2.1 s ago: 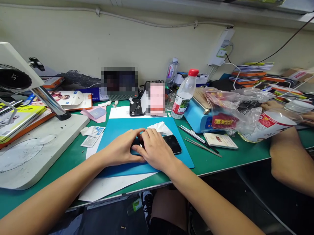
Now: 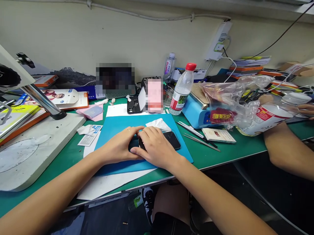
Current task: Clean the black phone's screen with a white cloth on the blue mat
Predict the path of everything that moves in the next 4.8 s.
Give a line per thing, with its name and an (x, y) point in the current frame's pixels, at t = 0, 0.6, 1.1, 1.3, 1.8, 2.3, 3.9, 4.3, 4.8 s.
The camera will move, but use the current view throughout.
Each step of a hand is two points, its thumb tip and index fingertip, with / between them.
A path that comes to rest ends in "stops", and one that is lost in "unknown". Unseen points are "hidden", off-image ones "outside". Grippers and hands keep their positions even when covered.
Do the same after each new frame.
white cloth: (159, 125) (159, 125) (159, 125) (159, 125) (152, 126) (147, 145) (147, 147) (145, 150) (145, 142)
clear glass screen protector: (159, 143) (151, 144) (143, 134) (137, 132) (129, 125) (126, 127) stops
left hand: (143, 154)/(146, 129) (143, 155)/(146, 129) (144, 152)/(142, 117) (142, 144)/(142, 120) (133, 132)/(124, 119) (139, 137)/(139, 134) (140, 146)/(147, 144) (135, 136)/(141, 136) (132, 150)/(144, 137)
right hand: (131, 148)/(138, 139) (147, 152)/(135, 139) (144, 144)/(136, 103) (150, 139)/(149, 101) (153, 126)/(154, 127) (149, 152)/(147, 151) (163, 166)/(154, 156) (133, 173)/(139, 144) (131, 171)/(140, 143)

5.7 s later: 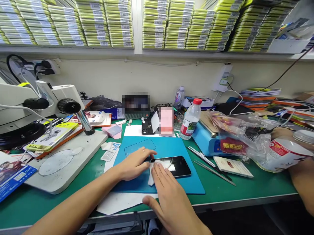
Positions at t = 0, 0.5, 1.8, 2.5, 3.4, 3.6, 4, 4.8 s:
white cloth: (155, 170) (158, 171) (165, 177) (171, 171) (180, 169) (184, 176) (186, 178) (198, 187)
left hand: (148, 163)/(157, 156) (150, 161)/(157, 157) (149, 161)/(156, 154) (156, 183)/(159, 152) stops
right hand: (142, 196)/(150, 167) (143, 196)/(151, 168) (151, 198)/(157, 169) (156, 189)/(163, 165) (178, 181)/(176, 170) (190, 173)/(182, 163) (192, 177)/(193, 182) (202, 183)/(195, 175)

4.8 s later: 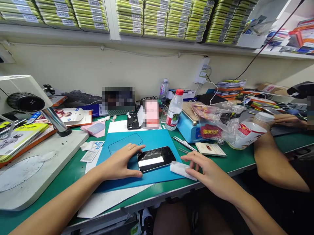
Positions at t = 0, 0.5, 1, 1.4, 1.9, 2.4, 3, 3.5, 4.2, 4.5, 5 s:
white cloth: (182, 170) (179, 168) (178, 167) (173, 166) (175, 174) (172, 161) (165, 155) (161, 156) (135, 164) (154, 163) (152, 149)
left hand: (143, 175)/(146, 146) (143, 174)/(145, 147) (143, 174)/(146, 147) (143, 174)/(146, 147) (143, 175)/(146, 147) (143, 175)/(146, 147) (143, 175)/(147, 148) (142, 177)/(146, 148) (132, 148)/(140, 137) (134, 148)/(141, 139) (135, 149)/(142, 140)
right hand: (185, 166)/(179, 160) (184, 170)/(183, 172) (183, 167)/(186, 173) (177, 163)/(176, 166) (176, 163)/(168, 170) (174, 152)/(165, 149) (148, 180)/(155, 151) (152, 168)/(157, 147) (118, 190)/(132, 150) (145, 185)/(151, 153) (140, 164)/(151, 140)

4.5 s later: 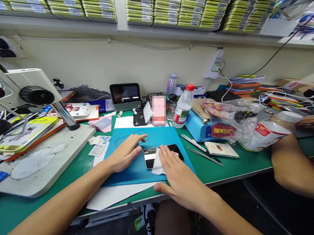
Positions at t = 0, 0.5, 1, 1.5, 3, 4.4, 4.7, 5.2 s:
white cloth: (161, 161) (159, 147) (154, 166) (165, 150) (166, 147) (171, 152) (172, 150) (159, 148)
left hand: (141, 146)/(148, 137) (143, 147)/(149, 138) (144, 149)/(149, 138) (148, 154)/(151, 141) (145, 147)/(150, 140) (142, 144)/(148, 140) stops
right hand: (153, 184)/(158, 151) (148, 162)/(158, 138) (146, 192)/(150, 154) (153, 166)/(162, 140) (155, 161)/(163, 138) (165, 166)/(168, 142) (167, 177)/(167, 147) (142, 175)/(153, 145)

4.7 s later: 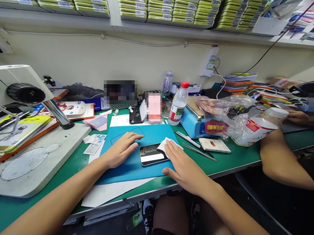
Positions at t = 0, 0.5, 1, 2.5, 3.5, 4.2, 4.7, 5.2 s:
white cloth: (167, 147) (155, 144) (144, 158) (147, 153) (155, 145) (155, 160) (169, 149) (142, 158)
left hand: (138, 142)/(144, 138) (138, 142)/(145, 138) (136, 141)/(144, 137) (142, 174)/(148, 138) (139, 173)/(148, 136) (133, 154)/(147, 137) (137, 140)/(132, 126) (133, 142)/(127, 129)
right hand: (162, 172)/(163, 144) (138, 171)/(149, 142) (129, 197)/(136, 157) (136, 187)/(141, 152) (146, 167)/(150, 143) (147, 193)/(148, 160) (162, 168)/(165, 146) (129, 192)/(136, 156)

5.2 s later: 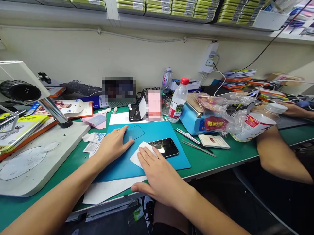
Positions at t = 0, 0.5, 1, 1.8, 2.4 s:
white cloth: (142, 155) (155, 160) (153, 129) (158, 128) (164, 126)
clear glass screen protector: (128, 134) (129, 135) (126, 136) (122, 128) (146, 135)
left hand: (133, 139)/(127, 126) (130, 134)/(128, 122) (108, 124)/(110, 117) (103, 121)/(106, 115) (146, 153)/(145, 133)
right hand: (131, 188)/(137, 153) (161, 165)/(153, 166) (153, 129)/(152, 130) (130, 136)/(124, 117) (144, 143)/(140, 125)

